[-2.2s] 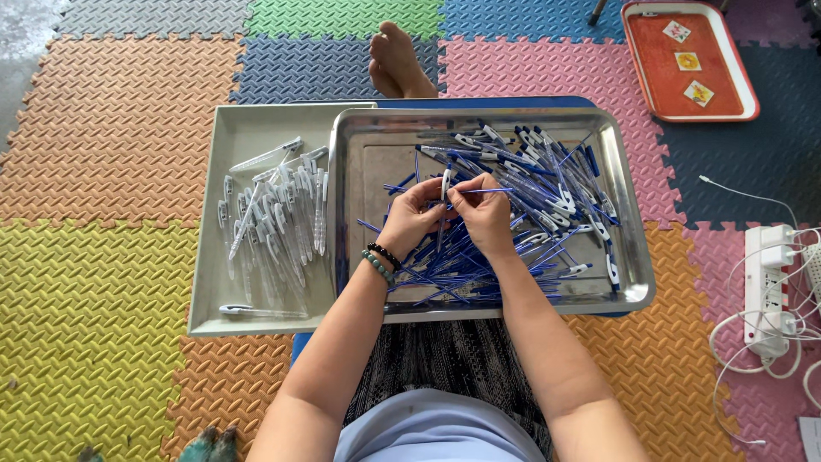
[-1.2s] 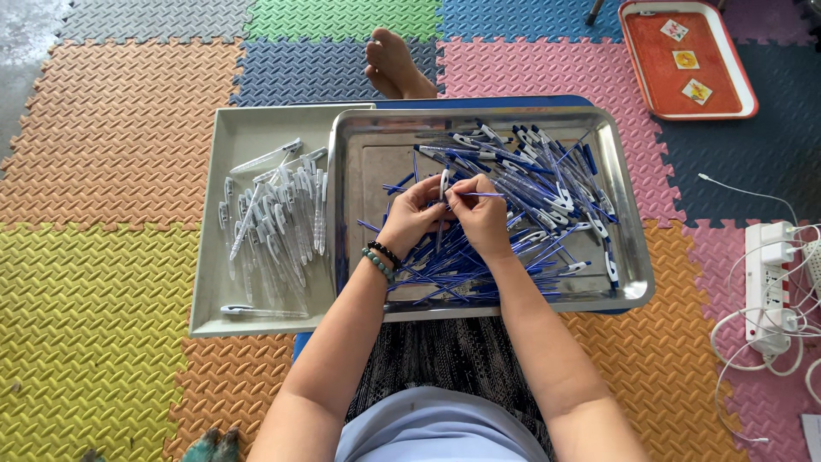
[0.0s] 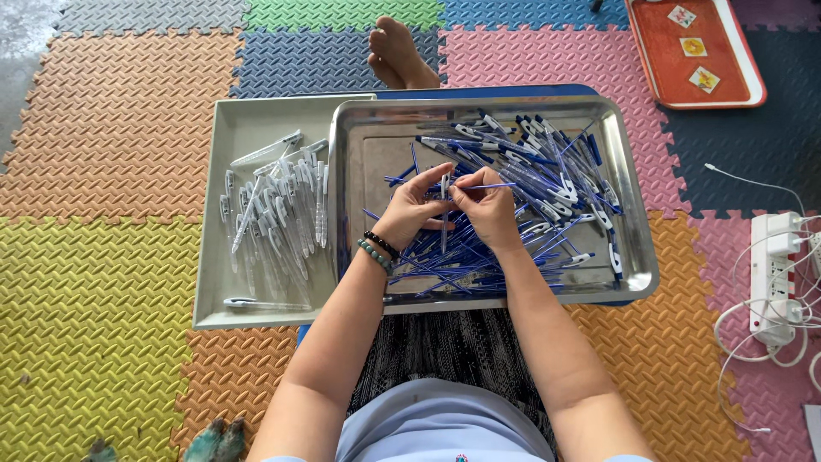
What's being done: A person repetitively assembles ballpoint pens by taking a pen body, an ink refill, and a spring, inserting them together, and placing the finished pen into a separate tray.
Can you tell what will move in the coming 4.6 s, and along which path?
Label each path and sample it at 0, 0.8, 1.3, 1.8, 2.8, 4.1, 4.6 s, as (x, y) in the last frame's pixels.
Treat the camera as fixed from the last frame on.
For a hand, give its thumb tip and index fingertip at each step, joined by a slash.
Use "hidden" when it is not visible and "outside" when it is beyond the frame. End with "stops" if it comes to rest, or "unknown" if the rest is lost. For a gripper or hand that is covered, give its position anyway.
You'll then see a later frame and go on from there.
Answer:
clear pen barrel with white clip: (445, 203) (445, 203) (453, 207) (455, 213) (453, 214) (432, 228) hidden
thin blue ink refill: (485, 186) (482, 189) (512, 185) (513, 184) (515, 183) (498, 183) (525, 183)
left hand: (453, 206)/(448, 164) (452, 206)/(448, 170) (458, 212)/(458, 168) (458, 221)/(465, 177) (454, 224)/(464, 184) (442, 208)/(450, 185) (450, 200)/(453, 199)
right hand: (451, 187)/(462, 186) (447, 191)/(456, 190) (478, 177)/(481, 170) (468, 171)/(469, 179) (473, 170)/(467, 172) (461, 172)/(460, 180) (486, 164)/(503, 153)

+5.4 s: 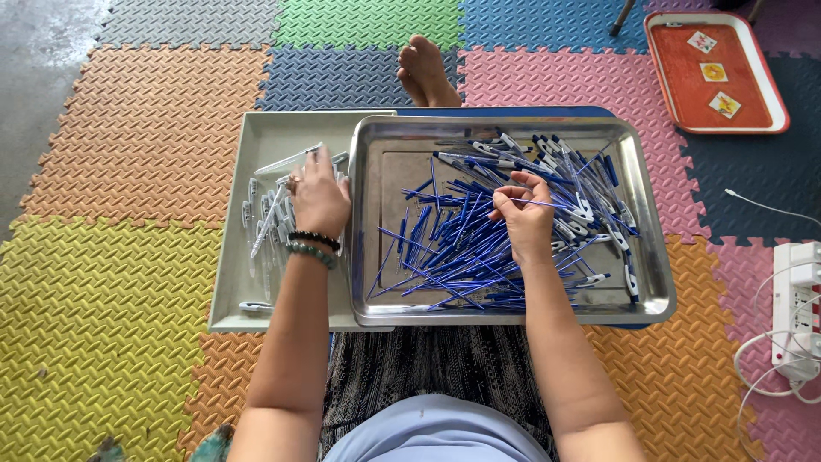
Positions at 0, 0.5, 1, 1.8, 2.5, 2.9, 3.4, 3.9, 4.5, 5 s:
thin blue ink refill: (539, 203) (545, 203) (545, 204) (593, 192) (556, 199) (533, 203) (510, 196) (506, 194) stops
pile of clear pen barrels: (280, 221) (279, 217) (283, 201) (295, 191) (294, 203) stops
left hand: (343, 179)/(323, 144) (342, 181)/(338, 167) (340, 155)/(334, 141) (327, 148)/(302, 125) (457, 190)/(469, 204) (452, 212)/(460, 188) (455, 210)/(461, 191) stops
right hand: (494, 194)/(514, 175) (498, 193)/(517, 176) (498, 194)/(517, 177) (543, 191)/(555, 197) (473, 221)/(460, 218) (494, 192)/(500, 176) (473, 196)/(479, 194) stops

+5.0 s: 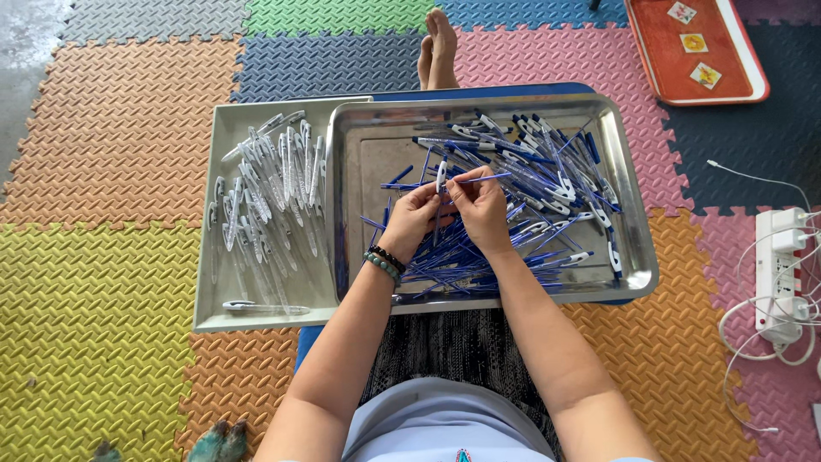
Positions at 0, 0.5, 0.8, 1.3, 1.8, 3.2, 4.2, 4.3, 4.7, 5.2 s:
thin blue ink refill: (482, 178) (482, 179) (479, 180) (477, 187) (513, 177) (526, 179) (512, 176) (511, 177) (501, 174) (532, 175)
clear pen barrel with white clip: (440, 194) (440, 194) (441, 195) (443, 197) (457, 212) (440, 231) (424, 217) (421, 216) (428, 218) (392, 198)
blue ink refill with plunger: hidden hidden hidden hidden hidden (500, 188) (493, 187) (490, 188) (460, 195) hidden
left hand: (439, 195)/(446, 179) (441, 195)/(447, 180) (442, 195)/(446, 179) (444, 197)/(447, 182) (459, 212)/(468, 195) (435, 230)/(460, 198) (446, 212)/(452, 206) (444, 207)/(452, 201) (451, 209)/(460, 199) (404, 185)/(420, 168)
right hand: (451, 180)/(457, 181) (449, 181)/(457, 182) (446, 182)/(456, 184) (448, 186)/(454, 186) (470, 166)/(470, 178) (557, 158)/(541, 153) (534, 155)/(519, 153) (529, 155)/(513, 154) (455, 175)/(453, 177) (505, 154)/(493, 168)

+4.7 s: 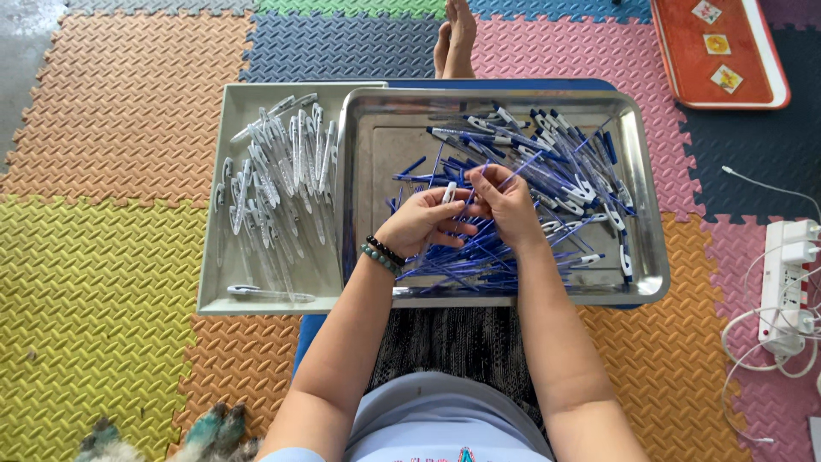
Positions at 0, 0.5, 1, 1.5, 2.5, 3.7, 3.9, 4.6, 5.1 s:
thin blue ink refill: (518, 171) (550, 173) (537, 168) (533, 171) (634, 194) (647, 182) (639, 170) (509, 169) (505, 180)
clear pen barrel with white clip: (440, 212) (404, 189) (362, 173) hidden hidden hidden hidden hidden hidden
left hand: (465, 204)/(474, 194) (417, 176)/(434, 160) (362, 143)/(350, 129) (299, 152)/(270, 122) (470, 215)/(477, 216) (524, 236)/(528, 237) (526, 237)/(529, 236) (454, 194)/(450, 154) (458, 199)/(455, 158)
right hand: (471, 168)/(468, 171) (524, 149)/(510, 164) (494, 162)/(489, 173) (492, 164)/(486, 149) (603, 168)/(617, 155) (604, 171)/(618, 159) (601, 166)/(609, 162) (467, 163)/(478, 163) (465, 169)/(480, 173)

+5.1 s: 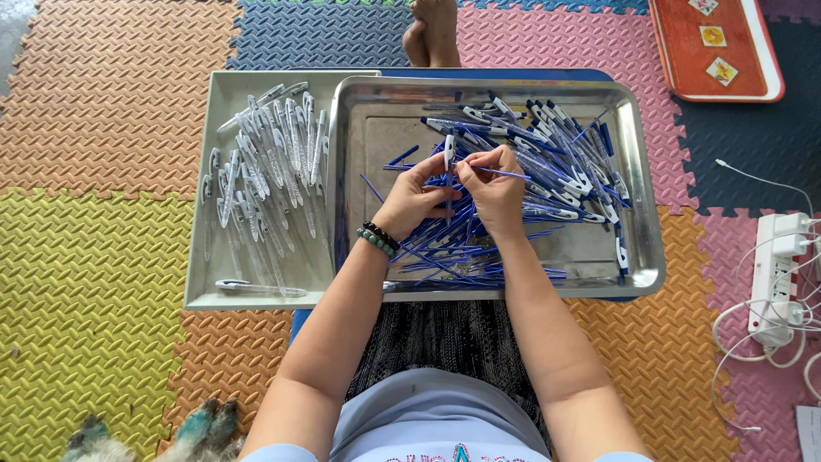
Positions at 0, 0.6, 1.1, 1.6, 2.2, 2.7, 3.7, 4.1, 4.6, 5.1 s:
thin blue ink refill: (500, 172) (498, 170) (497, 170) (503, 173) (531, 175) (534, 173) (533, 171) (519, 172) (523, 169) (547, 168)
clear pen barrel with white clip: (449, 172) (452, 175) (452, 175) (454, 176) (470, 192) (472, 197) (445, 199) (453, 227) (446, 210) (429, 166)
left hand: (452, 191)/(449, 149) (453, 194)/(450, 151) (456, 195)/(451, 152) (457, 196)/(452, 153) (465, 218)/(475, 178) (464, 223)/(477, 183) (441, 199)/(461, 161) (450, 225)/(484, 192) (443, 212)/(468, 165) (429, 180)/(437, 143)
right hand: (460, 160)/(475, 165) (460, 160)/(476, 165) (457, 161)/(474, 165) (462, 161)/(476, 167) (488, 148)/(485, 159) (501, 143)/(489, 150) (491, 145)/(488, 148) (473, 162)/(480, 157) (487, 150)/(475, 165) (510, 140)/(508, 153)

